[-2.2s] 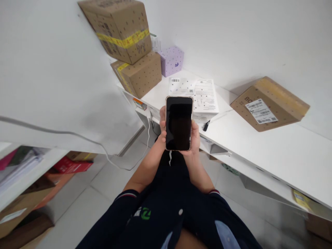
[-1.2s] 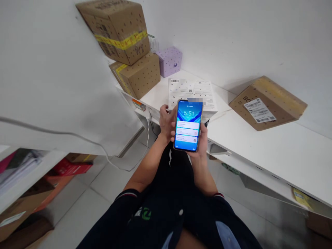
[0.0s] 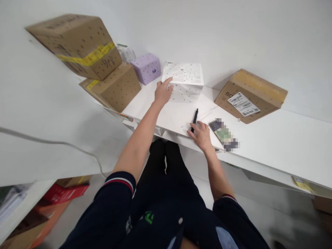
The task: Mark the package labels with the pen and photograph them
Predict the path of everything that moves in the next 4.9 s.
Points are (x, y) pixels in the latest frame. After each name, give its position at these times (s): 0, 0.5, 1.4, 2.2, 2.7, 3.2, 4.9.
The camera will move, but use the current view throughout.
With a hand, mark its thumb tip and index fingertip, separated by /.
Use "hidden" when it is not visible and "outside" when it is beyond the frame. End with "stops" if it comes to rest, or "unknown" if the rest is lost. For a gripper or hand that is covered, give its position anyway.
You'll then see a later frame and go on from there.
white patterned box: (183, 81) (203, 79) (213, 86) stops
small cardboard box with yellow tape and handwriting: (79, 47) (79, 47) (79, 47) (90, 44) (95, 44) hidden (175, 112)
left hand: (174, 86)/(172, 78) (190, 85)/(192, 75) (81, 43)/(11, 10) (83, 38)/(53, 24) (102, 55)/(71, 26) unknown

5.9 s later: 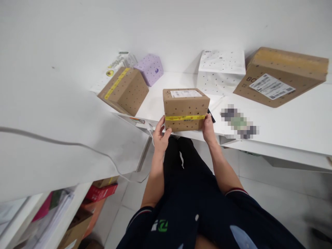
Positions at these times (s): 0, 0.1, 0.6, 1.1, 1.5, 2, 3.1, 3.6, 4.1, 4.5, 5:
black marker pen: (211, 116) (211, 116) (211, 116) (211, 116) (211, 116) (211, 116) (211, 116) (211, 116) (206, 104) (232, 91) (195, 96)
small cardboard box with yellow tape and handwriting: (186, 109) (185, 109) (184, 109) (184, 108) (184, 108) (183, 108) (177, 108) stops
left hand: (170, 128)/(164, 117) (170, 129)/(165, 119) (172, 130)/(166, 123) (179, 131)/(172, 122) (180, 131)/(173, 122) (179, 131)/(172, 122) (168, 114)/(162, 107) (168, 114)/(160, 103) (166, 115)/(164, 104) (168, 114)/(166, 106) (168, 114)/(166, 106)

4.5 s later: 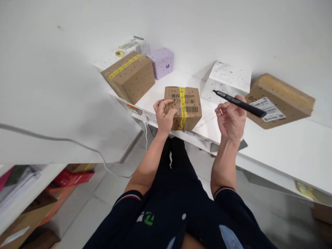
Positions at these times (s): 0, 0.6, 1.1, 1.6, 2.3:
black marker pen: (239, 104) (207, 99) (204, 101) (204, 101) (215, 110)
right hand: (230, 104)/(231, 93) (196, 98)/(196, 100) (191, 100)/(192, 105) (191, 100)/(192, 104) (210, 107)/(208, 101)

